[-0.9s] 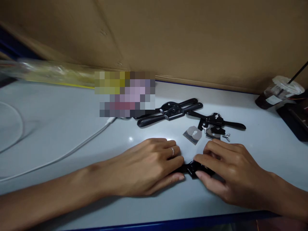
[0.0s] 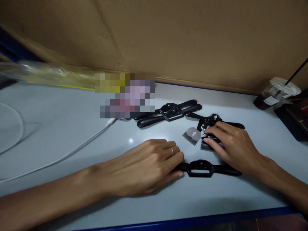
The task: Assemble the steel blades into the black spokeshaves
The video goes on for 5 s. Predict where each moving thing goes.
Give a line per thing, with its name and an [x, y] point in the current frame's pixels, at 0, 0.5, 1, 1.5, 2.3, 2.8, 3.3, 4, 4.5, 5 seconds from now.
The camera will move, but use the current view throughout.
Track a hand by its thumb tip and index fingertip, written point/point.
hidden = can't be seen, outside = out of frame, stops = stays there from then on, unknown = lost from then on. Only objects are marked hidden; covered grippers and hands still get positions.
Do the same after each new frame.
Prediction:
black spokeshave body: [200, 169] [198, 174] [184, 125] [178, 120] stops
black spokeshave with blade: [213, 120] [213, 120] [214, 120] [228, 118] [206, 160] [200, 165] [197, 164] [197, 166] stops
steel blade with black cap plate: [208, 142] [214, 142] stops
left hand: [185, 168]/[173, 170] [186, 176]/[171, 169] [173, 132]/[155, 133] [167, 125]/[154, 127] [176, 156]/[177, 149] [184, 169]/[172, 166] [185, 167]/[174, 169] [188, 170]/[175, 171] [185, 171]/[174, 172] [185, 171]/[174, 172]
right hand: [207, 137]/[207, 136] [219, 131]/[215, 136] [233, 123]/[228, 120] [243, 123]/[241, 123] [232, 162]/[228, 163] [215, 162]/[222, 166] [196, 159]/[207, 166] [202, 161]/[202, 163] [209, 161]/[204, 171] [211, 159]/[210, 174]

